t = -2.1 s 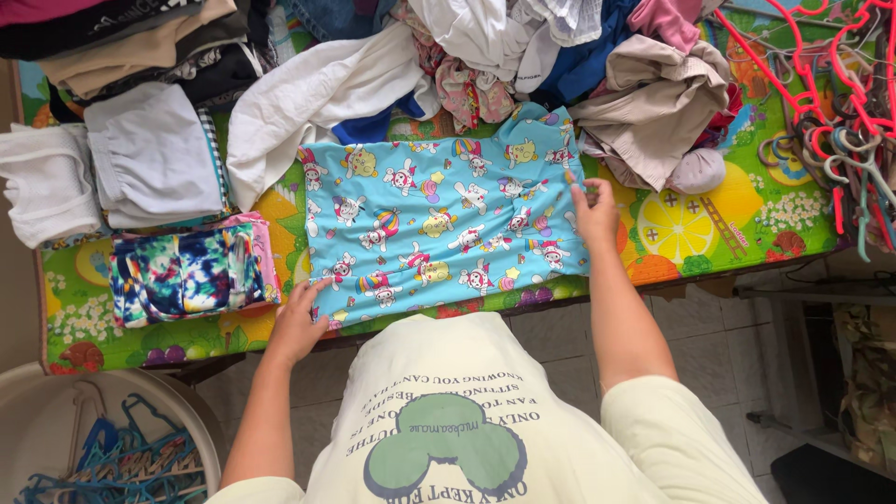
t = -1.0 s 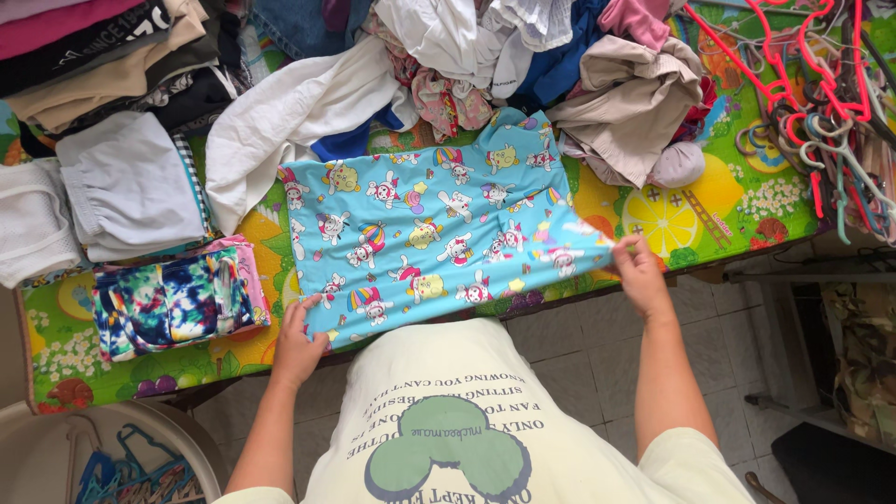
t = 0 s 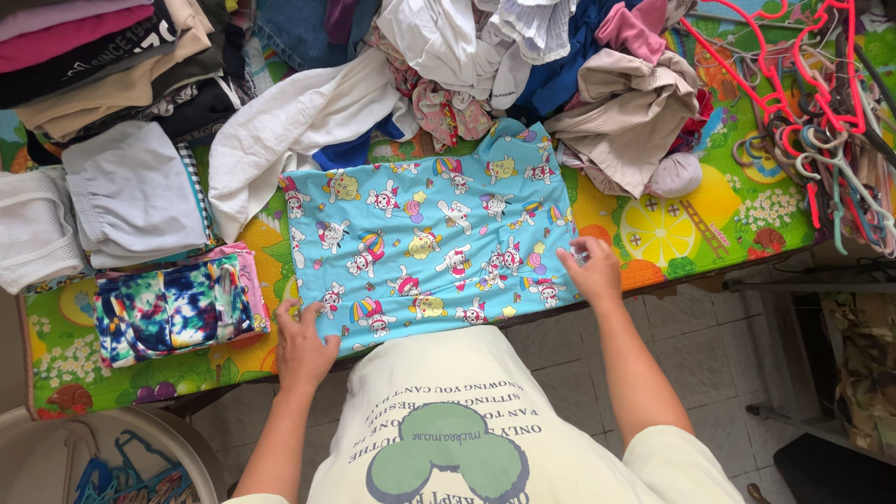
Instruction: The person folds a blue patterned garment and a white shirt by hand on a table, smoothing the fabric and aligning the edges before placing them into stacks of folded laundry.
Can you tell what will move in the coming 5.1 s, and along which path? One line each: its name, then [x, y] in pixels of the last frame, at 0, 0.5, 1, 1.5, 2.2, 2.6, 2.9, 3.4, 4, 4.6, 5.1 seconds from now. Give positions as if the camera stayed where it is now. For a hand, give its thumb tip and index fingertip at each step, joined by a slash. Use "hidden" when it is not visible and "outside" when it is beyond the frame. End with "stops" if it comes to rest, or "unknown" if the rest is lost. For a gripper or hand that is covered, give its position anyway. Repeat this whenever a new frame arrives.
light blue cartoon-print garment: [430, 241] [434, 240] [432, 242] [438, 231] [448, 221] [444, 221] [439, 224] [429, 243] [432, 273] [433, 298] [431, 295]
left hand: [330, 343]/[322, 310] [365, 330]/[362, 303] [312, 196]/[315, 182] [461, 167]/[468, 123] [492, 110]/[494, 105] [491, 110]/[508, 94] [459, 139]/[466, 114] [335, 210]/[329, 193] [293, 288]/[291, 277] [285, 310]/[272, 309] [278, 292]/[274, 296]
right hand: [564, 254]/[575, 246] [517, 247]/[519, 219] [514, 131]/[524, 120] [497, 140]/[498, 125] [552, 90]/[552, 90] [517, 136]/[506, 80] [502, 138]/[508, 117] [499, 128]/[510, 110] [565, 237]/[562, 223] [562, 232]/[571, 234] [567, 221]/[571, 224]

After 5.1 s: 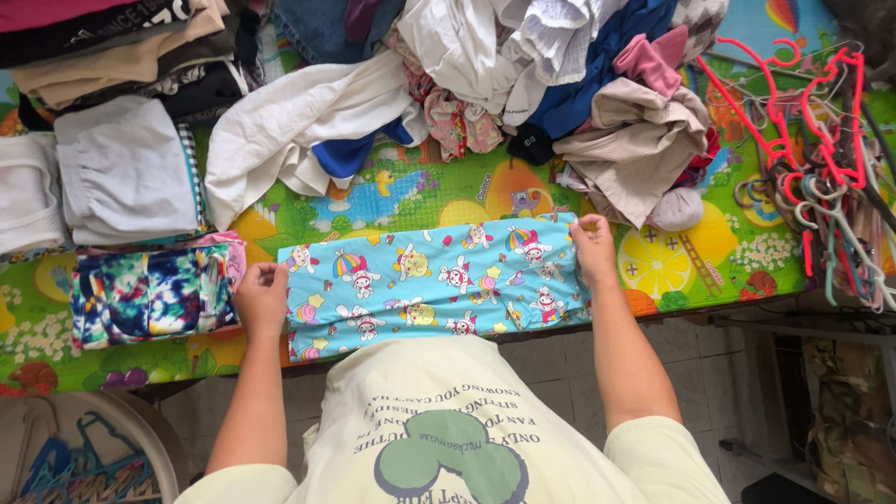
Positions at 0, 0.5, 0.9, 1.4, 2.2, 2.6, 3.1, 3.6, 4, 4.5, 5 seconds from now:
light blue cartoon-print garment: [434, 284] [438, 285] [436, 279] [442, 277] [445, 274] [439, 275] [440, 275] [441, 276] [415, 265] [453, 249] [463, 257]
left hand: [282, 266]/[278, 271] [302, 277]/[298, 244] [302, 267]/[294, 241] [308, 270]/[308, 222] [314, 281]/[308, 249] [315, 284]/[308, 257] [322, 307]/[293, 288] [314, 315]/[308, 276] [284, 299]/[270, 242] [442, 284]/[448, 213] [401, 289]/[397, 272]
right hand: [575, 224]/[579, 227] [570, 236]/[576, 210] [571, 247]/[589, 234] [577, 259]/[574, 242] [578, 299]/[576, 255] [569, 304]/[569, 261] [508, 293]/[509, 264] [495, 292]/[500, 261] [475, 285]/[480, 253] [512, 234]/[481, 219] [512, 254]/[505, 236]

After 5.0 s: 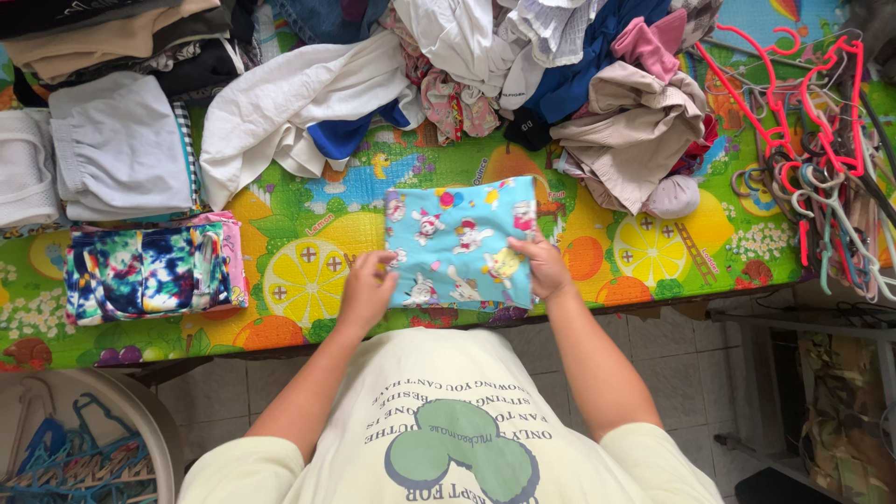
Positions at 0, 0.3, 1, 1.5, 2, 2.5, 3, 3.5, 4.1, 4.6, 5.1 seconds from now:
light blue cartoon-print garment: [462, 245] [463, 249] [460, 250] [460, 252] [463, 255] [461, 253] [482, 257] [476, 254] [457, 263] [466, 257] [440, 266]
left hand: [399, 277]/[395, 260] [393, 282]/[377, 276] [417, 278]/[414, 253] [412, 277]/[415, 234] [418, 292]/[416, 244] [439, 290]/[439, 219] [472, 300]/[492, 280] [450, 335]/[467, 330] [283, 306]/[278, 296] [172, 315]/[182, 304] [160, 290]/[126, 310]
right hand: [510, 242]/[504, 225] [520, 241]/[523, 223] [486, 241]/[489, 216] [457, 249]/[460, 220] [463, 264]/[471, 232] [458, 260]/[456, 235] [509, 236]/[509, 224] [437, 261]/[457, 219] [446, 232]/[486, 195] [456, 226]/[493, 187] [473, 206]/[465, 169]

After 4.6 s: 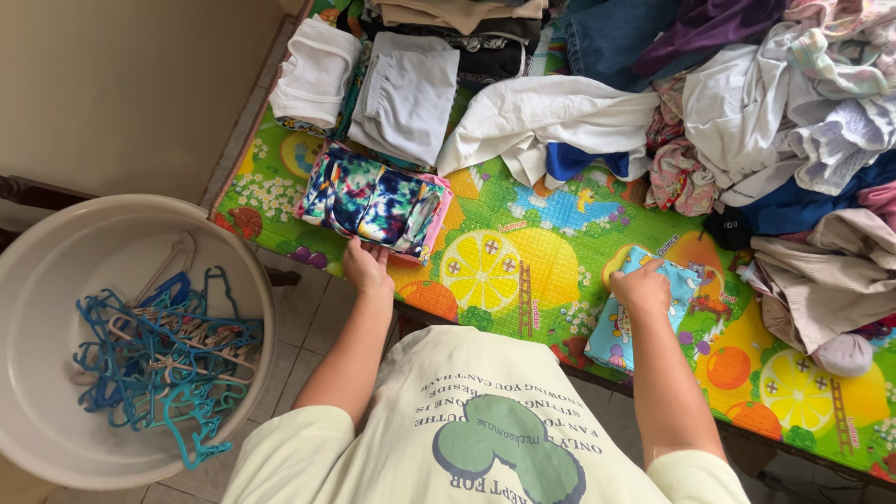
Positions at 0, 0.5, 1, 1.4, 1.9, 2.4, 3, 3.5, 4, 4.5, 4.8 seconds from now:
light blue cartoon-print garment: [641, 311] [630, 309] [604, 251] [590, 264] [565, 249] [353, 176] [411, 194] [412, 214] stops
folded navy tie-dye garment: [370, 200] [366, 203] [351, 204] [334, 213] [293, 251] [226, 296] [211, 154] [334, 165] [369, 176] [447, 184] [552, 217]
left hand: [356, 236]/[363, 231] [374, 214]/[337, 216] [370, 226]/[320, 190] [347, 234]/[293, 200] [324, 271]/[266, 239] [304, 311]/[242, 288] [359, 231]/[303, 192] [358, 217]/[321, 207] [330, 194]/[323, 199] [401, 217]/[366, 217] [487, 248]/[475, 231]
right hand: [617, 277]/[667, 261] [655, 269]/[662, 235] [636, 294]/[648, 294] [628, 294]/[643, 292] [584, 259]/[572, 243] [426, 199]/[421, 192] [430, 203]/[427, 203] [487, 261]/[483, 251] [592, 295]/[589, 288] [759, 289]/[788, 285] [749, 300]/[790, 289]

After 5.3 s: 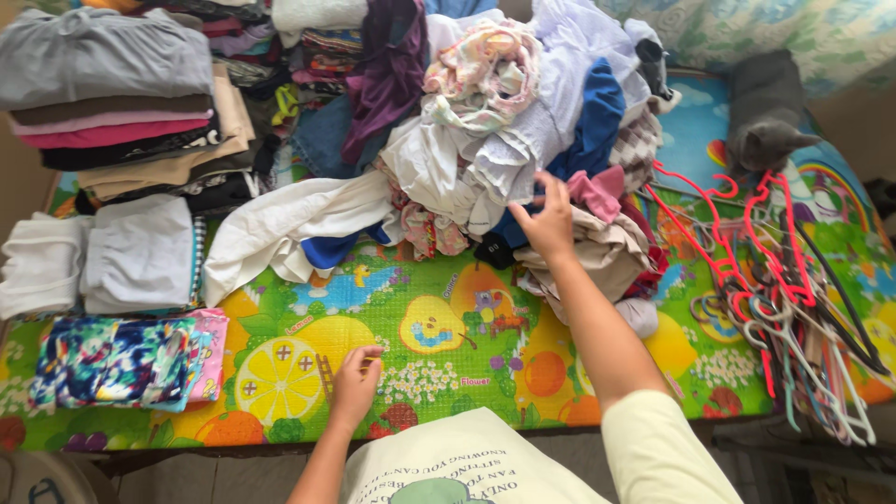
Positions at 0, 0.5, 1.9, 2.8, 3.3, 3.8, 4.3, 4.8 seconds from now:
lavender-white puff-sleeve shirt: [535, 126] [556, 87] [373, 200] [422, 307] [423, 328] [429, 327] [419, 329] [394, 338]
left hand: [376, 362]/[378, 351] [380, 355]/[380, 342] [194, 236]/[193, 231] [341, 380]/[349, 366] [322, 437]/[323, 421] [321, 302]/[300, 287] [299, 311]/[283, 292] [422, 433]/[430, 412]
right hand: [518, 203]/[539, 179] [543, 136]/[544, 125] [686, 191]/[688, 205] [506, 365]/[502, 347] [532, 399]/[530, 385] [540, 272]/[549, 258] [561, 271]/[558, 260] [436, 296]/[432, 273]

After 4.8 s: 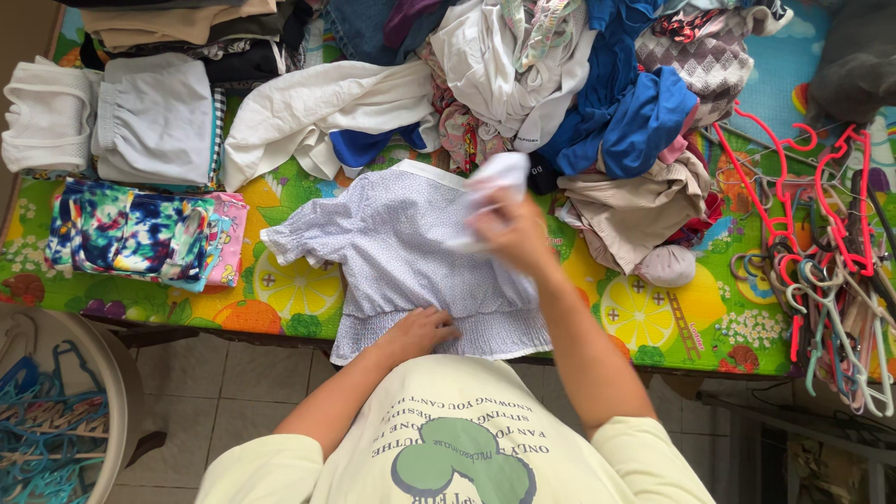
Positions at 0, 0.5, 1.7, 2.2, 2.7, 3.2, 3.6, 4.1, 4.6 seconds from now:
lavender-white puff-sleeve shirt: [431, 259] [438, 260] [406, 269] [452, 228] [438, 259] [437, 258] [443, 248] [392, 297] [406, 277]
left hand: [447, 356]/[457, 337] [421, 243]/[418, 231] [65, 324]/[56, 155] [259, 128]/[243, 43] [355, 258]/[348, 241] [359, 211]/[363, 211] [327, 222]/[315, 185] [200, 267]/[164, 257] [288, 126]/[237, 108]
right hand: [484, 220]/[483, 194] [519, 322]/[542, 285] [769, 251]/[788, 251] [660, 161]/[657, 166] [575, 232]/[556, 232] [564, 251]/[565, 212] [610, 248]/[623, 216] [611, 329]/[628, 325] [574, 272]/[590, 252]

